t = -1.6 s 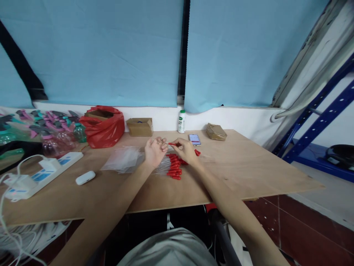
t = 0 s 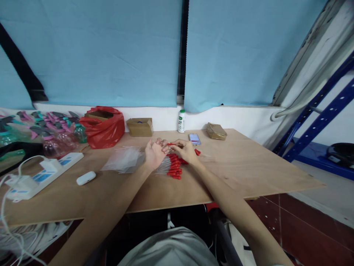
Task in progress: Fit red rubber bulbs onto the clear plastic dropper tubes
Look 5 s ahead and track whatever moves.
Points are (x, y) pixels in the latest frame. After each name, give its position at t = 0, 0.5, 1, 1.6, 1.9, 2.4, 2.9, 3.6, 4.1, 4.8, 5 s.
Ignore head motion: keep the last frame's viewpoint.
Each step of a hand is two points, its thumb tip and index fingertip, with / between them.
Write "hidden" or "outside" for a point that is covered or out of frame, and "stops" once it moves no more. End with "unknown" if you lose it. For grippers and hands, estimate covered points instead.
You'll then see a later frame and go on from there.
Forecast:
clear dropper with red bulb: (168, 145) (169, 142) (169, 150) (169, 155) (169, 155) hidden hidden hidden hidden hidden hidden
left hand: (154, 138)/(158, 144) (152, 137)/(158, 141) (162, 147)/(162, 147) (165, 146)/(168, 150) (169, 147)/(171, 152) (165, 144)/(170, 150) (163, 143)/(169, 147) (171, 147)/(173, 146) (168, 148)/(169, 148) stops
right hand: (171, 147)/(170, 145) (173, 144)/(172, 144) (173, 151)/(172, 151) (176, 145)/(176, 150) (181, 141)/(179, 145) (184, 149)/(179, 150) (183, 148)/(180, 148) (174, 145)/(173, 144) (191, 145)/(193, 149) (198, 150)/(197, 151) (198, 151)/(197, 152)

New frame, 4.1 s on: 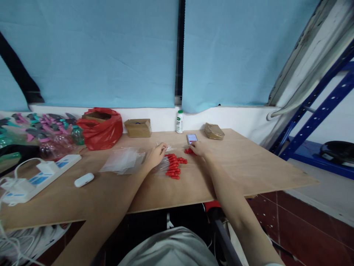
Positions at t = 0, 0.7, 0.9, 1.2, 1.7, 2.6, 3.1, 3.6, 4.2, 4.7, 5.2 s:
red rubber bulb: hidden hidden (196, 149) (195, 148) (182, 144) (173, 147) (172, 149) (172, 149) (172, 148) (171, 149) (171, 145)
right hand: (189, 145)/(191, 150) (196, 151)/(195, 151) (196, 151)/(195, 152) (196, 151)/(196, 151) (181, 144)/(180, 143) (173, 147)/(173, 148) (173, 149)/(173, 150) (173, 150)/(172, 149) (172, 149)/(172, 150) (171, 150)/(171, 151) (173, 147)/(171, 147)

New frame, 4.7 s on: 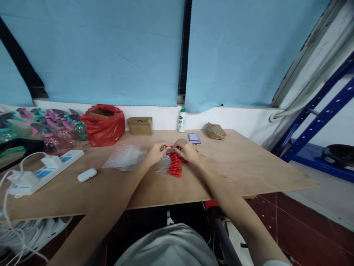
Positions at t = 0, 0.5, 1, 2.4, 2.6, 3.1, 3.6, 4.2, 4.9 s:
left hand: (170, 147)/(171, 148) (170, 144)/(170, 145) (169, 145)/(169, 147) (153, 132)/(157, 142) (151, 132)/(157, 142) (152, 133)/(157, 142) stops

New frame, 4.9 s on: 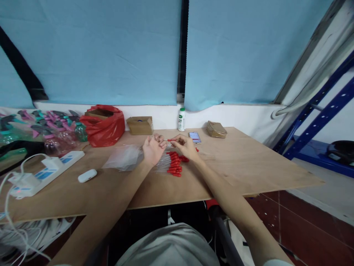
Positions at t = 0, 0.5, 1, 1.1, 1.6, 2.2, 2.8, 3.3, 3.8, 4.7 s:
clear plastic dropper tube: (164, 140) (164, 141) (164, 142) (164, 142) (165, 142) (165, 143) (163, 144) (164, 149) (164, 153) hidden
red rubber bulb: (170, 140) (170, 141) (170, 141) (170, 142) (170, 142) (171, 143) (170, 144) (171, 150) stops
left hand: (150, 135)/(155, 139) (149, 135)/(155, 141) (150, 134)/(154, 142) (150, 135)/(155, 142) (150, 135)/(155, 142) (153, 136)/(158, 143) (149, 135)/(157, 140) (156, 140)/(160, 146) (160, 143)/(162, 144) (168, 149)/(169, 150)
right hand: (172, 142)/(171, 141) (171, 143)/(170, 142) (170, 145)/(170, 143) (170, 145)/(170, 144) (170, 144)/(171, 143) (169, 145)/(169, 144) (170, 146)/(169, 145) (170, 150)/(171, 152) (175, 142)/(175, 148) (189, 137)/(186, 140)

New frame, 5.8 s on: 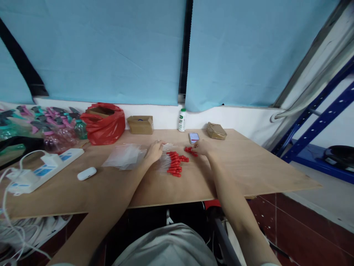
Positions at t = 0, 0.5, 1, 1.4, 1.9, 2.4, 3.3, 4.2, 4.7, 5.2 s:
red rubber bulb: hidden (193, 146) (175, 143) (175, 144) stops
left hand: (163, 144)/(166, 144) (169, 144)/(170, 146) (171, 143)/(173, 147) (171, 145)/(174, 146) (171, 147)/(175, 148) (170, 146)/(172, 145) stops

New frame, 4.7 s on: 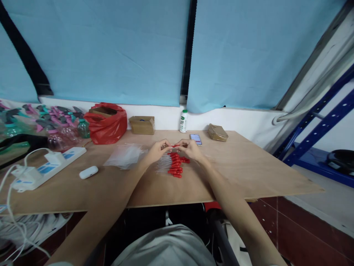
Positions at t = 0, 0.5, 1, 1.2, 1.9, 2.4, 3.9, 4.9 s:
red rubber bulb: (175, 146) (175, 146) (175, 146) (175, 147) (175, 145) (176, 145) (173, 146) (175, 154)

